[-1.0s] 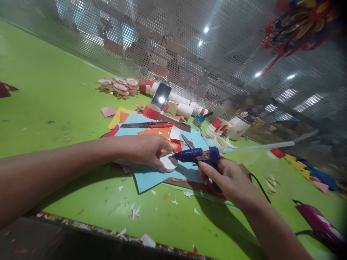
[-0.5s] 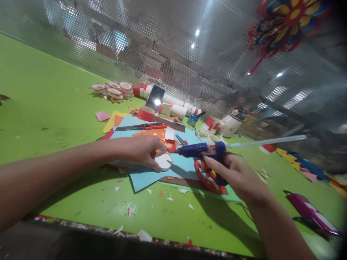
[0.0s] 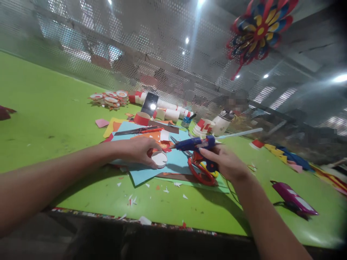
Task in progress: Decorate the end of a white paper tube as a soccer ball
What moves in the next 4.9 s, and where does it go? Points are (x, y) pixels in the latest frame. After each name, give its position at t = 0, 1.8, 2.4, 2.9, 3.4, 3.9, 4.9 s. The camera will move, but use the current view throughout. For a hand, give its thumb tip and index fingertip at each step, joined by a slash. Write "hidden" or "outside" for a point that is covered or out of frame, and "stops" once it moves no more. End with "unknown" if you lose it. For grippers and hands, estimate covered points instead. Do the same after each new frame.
blue hot glue gun: (199, 145) (212, 141) stops
small red paper hexagon: hidden hidden hidden hidden (164, 146) (158, 150) (165, 154)
left hand: (157, 167)/(156, 159) (164, 163)/(154, 162) (158, 170)/(162, 160) (159, 170)/(167, 158) (163, 118)/(173, 138) (169, 125)/(181, 143) (157, 168)/(157, 159)
right hand: (199, 149)/(196, 154) (209, 141)/(212, 137) (182, 146)/(184, 151) (165, 163)/(160, 148) (168, 146)/(166, 148) (160, 148)/(162, 153) (166, 151)/(168, 156)

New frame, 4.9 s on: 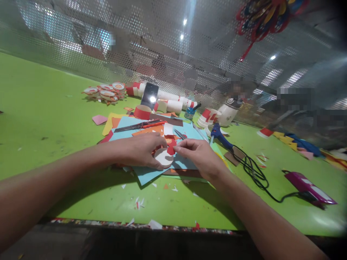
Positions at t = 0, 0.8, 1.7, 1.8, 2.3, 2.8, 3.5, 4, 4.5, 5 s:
short white paper tube with a round end: (164, 157) (170, 148) (170, 148) (170, 147) (174, 149) (174, 149) (172, 149) (173, 149) (173, 149) (175, 141)
small red paper hexagon: (171, 150) (172, 147) (170, 149) (170, 148) (173, 150) (173, 149) (172, 149) (172, 149) (172, 149) (173, 144)
left hand: (164, 166)/(163, 156) (173, 158)/(168, 145) (170, 157)/(168, 143) (170, 155)/(168, 142) (176, 158)/(173, 145) (174, 159)/(172, 146) (176, 159)/(170, 147) (177, 158)/(171, 148) (173, 158)/(171, 146) (171, 154)/(174, 139)
right hand: (172, 147)/(175, 152) (174, 145)/(177, 150) (179, 142)/(182, 143) (176, 145)/(182, 133) (171, 155)/(178, 129) (173, 151)/(177, 130) (177, 142)/(178, 133) (174, 147)/(176, 133) (175, 149)/(178, 132) (182, 142)/(182, 129)

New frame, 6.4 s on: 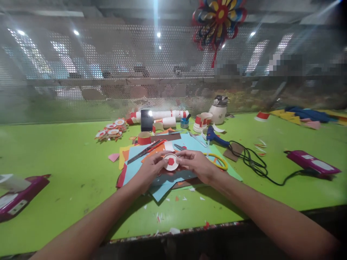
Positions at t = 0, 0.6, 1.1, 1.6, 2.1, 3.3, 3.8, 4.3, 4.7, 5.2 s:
left hand: (174, 161)/(176, 154) (173, 163)/(177, 159) (171, 167)/(176, 162) (170, 166)/(177, 159) (171, 167)/(178, 160) (171, 167)/(178, 161) (165, 175)/(178, 156) (176, 174)/(174, 155) (177, 175)/(173, 157) (178, 175)/(174, 158)

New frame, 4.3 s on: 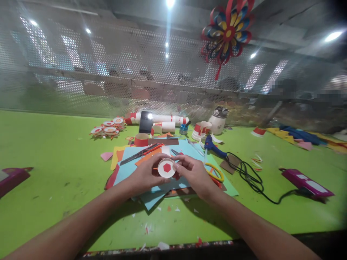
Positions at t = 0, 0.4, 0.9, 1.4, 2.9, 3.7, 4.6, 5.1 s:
short white paper tube with a round end: (166, 168) (167, 168) (168, 168) (167, 168) (165, 166) (167, 172) (168, 178) (168, 179)
small red paper hexagon: (167, 168) (167, 168) (168, 169) (167, 168) (165, 166) (167, 172) (168, 178) (168, 179)
left hand: (172, 181)/(171, 160) (173, 182)/(170, 162) (173, 182)/(171, 164) (172, 182)/(171, 162) (171, 178)/(173, 160) (171, 185)/(179, 160) (173, 190)/(183, 174) (174, 191)/(182, 176)
right hand: (172, 165)/(172, 161) (174, 160)/(171, 164) (175, 160)/(172, 165) (173, 161)/(171, 164) (172, 174)/(165, 164) (173, 167)/(171, 156) (170, 172)/(169, 160) (170, 174)/(168, 164)

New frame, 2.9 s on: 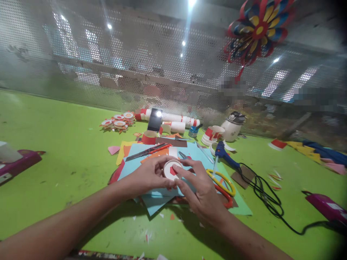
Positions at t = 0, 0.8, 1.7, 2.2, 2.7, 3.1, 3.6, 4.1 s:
short white paper tube with a round end: (172, 170) (174, 178) (174, 184) (174, 185) (174, 184) (173, 171) (170, 166) (174, 173)
small red paper hexagon: (173, 170) (174, 177) (174, 184) (174, 185) (174, 184) (173, 171) (171, 167) (175, 173)
left hand: (179, 186)/(182, 165) (177, 194)/(188, 166) (180, 200)/(191, 182) (181, 201)/(190, 184) (179, 201)/(188, 184) (180, 185)/(182, 165) (180, 179)/(175, 157) (181, 185)/(181, 168)
right hand: (179, 180)/(173, 169) (181, 173)/(180, 160) (177, 178)/(176, 164) (177, 180)/(176, 168) (177, 178)/(175, 169) (210, 160)/(206, 158) (240, 149)/(239, 152) (213, 156)/(213, 150)

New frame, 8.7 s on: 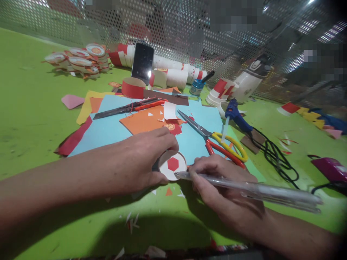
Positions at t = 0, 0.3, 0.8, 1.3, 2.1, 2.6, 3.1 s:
left hand: (169, 173)/(169, 161) (168, 174)/(170, 160) (167, 174)/(170, 161) (169, 174)/(173, 160) (170, 172)/(173, 165) stops

